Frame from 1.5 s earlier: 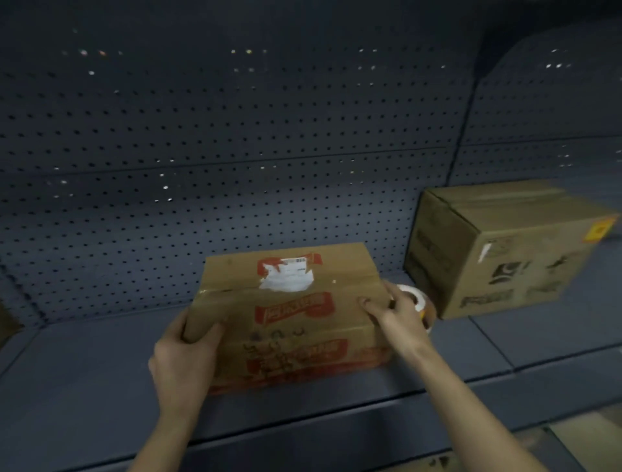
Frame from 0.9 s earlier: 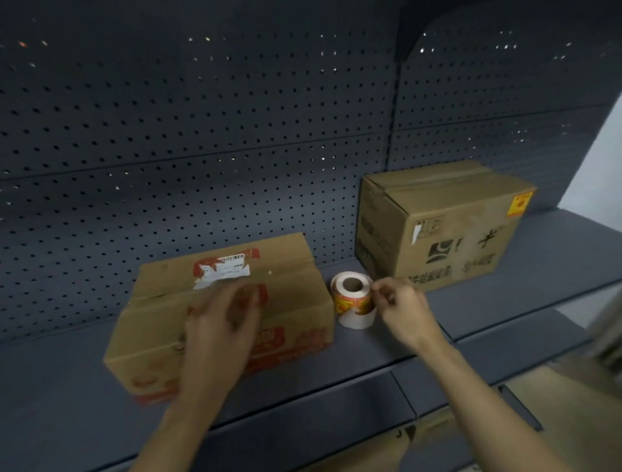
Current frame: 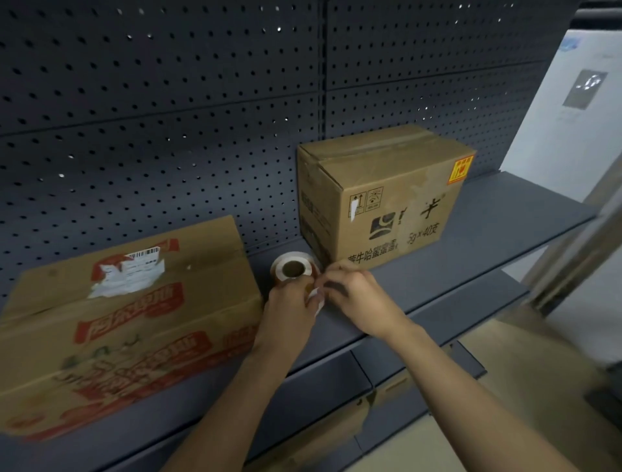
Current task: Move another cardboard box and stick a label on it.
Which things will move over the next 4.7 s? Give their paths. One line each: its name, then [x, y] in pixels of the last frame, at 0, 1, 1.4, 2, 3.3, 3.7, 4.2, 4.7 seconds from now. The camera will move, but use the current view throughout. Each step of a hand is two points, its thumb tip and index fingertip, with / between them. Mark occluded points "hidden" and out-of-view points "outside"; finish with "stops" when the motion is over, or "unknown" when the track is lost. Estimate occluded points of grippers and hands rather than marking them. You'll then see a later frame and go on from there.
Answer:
roll of yellow and red labels: [294, 275] [294, 275] [297, 275] [286, 277] [272, 297] stops
yellow and red fragile sticker: hidden [327, 285] [349, 270] [320, 253] [239, 312] [246, 325] [245, 320] [245, 318]
left hand: [320, 290]/[317, 288] [313, 292]/[326, 282] [317, 291]/[320, 285] [312, 273]/[321, 273] [220, 308]/[231, 319] [222, 320]/[232, 314] [241, 330]/[225, 286] [231, 328]/[223, 297]
right hand: [325, 293]/[317, 287] [340, 278]/[332, 280] [370, 259]/[361, 265] [340, 250]/[333, 252] [256, 305]/[253, 308] [265, 314]/[265, 328] [261, 316]/[258, 323] [260, 315]/[258, 322]

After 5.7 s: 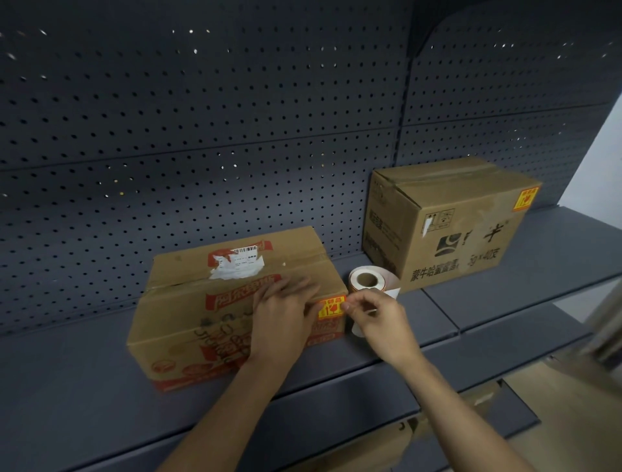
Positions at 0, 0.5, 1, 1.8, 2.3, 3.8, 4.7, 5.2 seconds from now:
cardboard box with red print: [236, 307] [236, 307] [236, 307] [236, 307] [236, 307] [195, 338] [195, 347] [221, 358]
yellow and red fragile sticker: [331, 308] [330, 307] [329, 307] [330, 306] [328, 308] [269, 379] [256, 398] hidden
left hand: [317, 312]/[314, 288] [319, 313]/[314, 291] [319, 305]/[312, 289] [316, 323]/[312, 292] [295, 314]/[289, 284] [109, 322]/[84, 303] [186, 340]/[152, 323] [165, 345]/[173, 320]
right hand: [345, 304]/[344, 306] [337, 300]/[334, 283] [334, 300]/[331, 286] [335, 311]/[332, 290] [330, 298]/[329, 276] [272, 341]/[275, 310] [250, 277]/[264, 273] [256, 318]/[275, 314]

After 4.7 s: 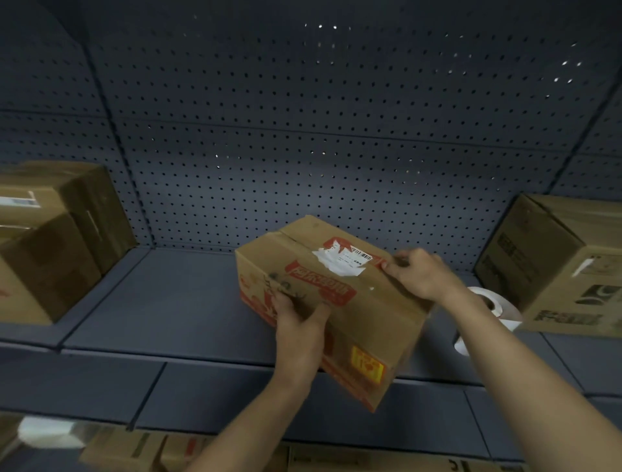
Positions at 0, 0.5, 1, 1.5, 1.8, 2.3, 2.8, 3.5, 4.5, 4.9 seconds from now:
cardboard box with red print: [330, 302] [357, 318] [352, 321] [355, 320] [357, 320] [354, 306] [359, 308] [341, 286] [335, 284] [335, 284]
left hand: [334, 293]/[302, 271] [310, 292]/[317, 274] [313, 277]/[327, 255] [345, 345]/[310, 283] [338, 364]/[306, 286] [271, 312]/[271, 274] [288, 276]/[296, 258] [280, 247]/[286, 246] [457, 281]/[463, 269] [496, 303]/[495, 305]
right hand: [380, 260]/[387, 261] [393, 296]/[402, 299] [398, 308]/[405, 315] [366, 241]/[377, 232] [352, 239]/[365, 229] [394, 256]/[414, 261] [413, 276]/[438, 281] [407, 272]/[421, 266] [520, 342]/[522, 342] [521, 317]/[515, 332]

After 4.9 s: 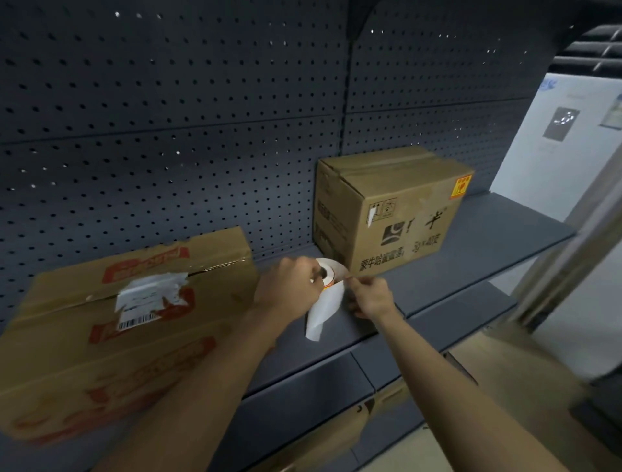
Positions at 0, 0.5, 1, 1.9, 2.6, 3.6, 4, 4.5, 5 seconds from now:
roll of yellow and red labels: [326, 279] [317, 271] [322, 276] [320, 282] [312, 294] stops
yellow and red fragile sticker: hidden hidden [327, 251] [339, 261] [322, 260] [260, 306] [258, 324] [270, 329] [257, 326]
left hand: [315, 277]/[317, 278] [333, 279]/[325, 277] [319, 270]/[325, 260] [310, 272]/[311, 284] [292, 267]/[301, 278] [242, 308]/[247, 313] [237, 322]/[243, 328] [231, 328]/[229, 319] [245, 333]/[232, 300]
right hand: [347, 275]/[349, 289] [334, 260]/[335, 269] [333, 250]/[326, 246] [355, 254]/[347, 256] [343, 255]/[337, 258] [265, 323]/[269, 293] [272, 319]/[272, 322] [283, 324]/[284, 333] [272, 323]/[271, 326]

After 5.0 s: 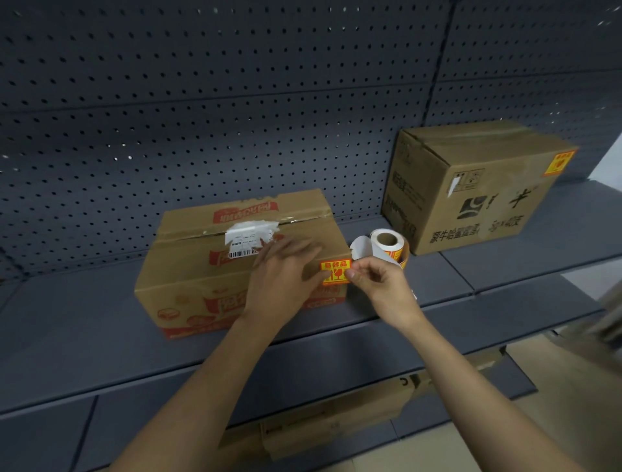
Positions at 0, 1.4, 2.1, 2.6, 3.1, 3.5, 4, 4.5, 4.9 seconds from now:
cardboard box with red print: [243, 263] [243, 263] [243, 263] [243, 263] [243, 263] [247, 260] [246, 259] [232, 250] [281, 251]
yellow and red fragile sticker: [336, 272] [334, 267] [333, 267] [333, 267] [333, 268] [328, 269] [324, 269] [318, 276] [383, 304]
left hand: [327, 275]/[316, 246] [321, 271]/[312, 247] [323, 277]/[311, 247] [321, 280]/[311, 248] [315, 277]/[310, 244] [211, 253]/[200, 233] [153, 264]/[167, 267] [127, 251]/[144, 243] [172, 253]/[188, 244]
right hand: [349, 272]/[348, 274] [350, 259]/[354, 256] [338, 268]/[340, 252] [336, 272]/[341, 251] [337, 263]/[343, 236] [322, 236]/[336, 215] [321, 236]/[321, 231] [324, 235]/[326, 226] [394, 254]/[398, 234]

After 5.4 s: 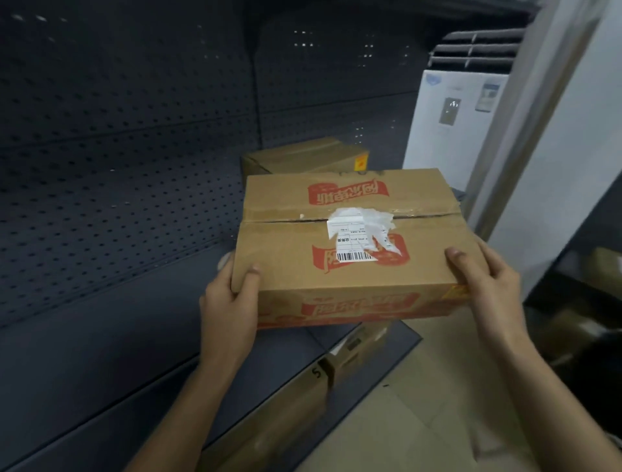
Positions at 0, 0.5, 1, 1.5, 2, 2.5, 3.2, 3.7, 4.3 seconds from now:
cardboard box with red print: [354, 248] [500, 236] [496, 193] [465, 172] [431, 168] [407, 170] [404, 167] [402, 168] [411, 163]
yellow and red fragile sticker: [455, 291] [484, 244] [501, 215] [513, 196] [470, 172] [443, 170] [436, 166] stops
left hand: [255, 261]/[263, 252] [405, 233]/[407, 225] [432, 189]/[433, 188] [416, 175]/[419, 174] [398, 183]/[399, 176] [381, 180]/[375, 178] [376, 172]/[373, 172] [375, 173]/[371, 173] [389, 163]/[377, 156]
right hand: [452, 246]/[458, 226] [590, 248]/[593, 232] [572, 202]/[574, 192] [515, 170]/[514, 163] [460, 157]/[455, 152] [433, 158]/[427, 156] [423, 156]/[423, 152] [422, 154]/[421, 150] [427, 148]/[420, 144]

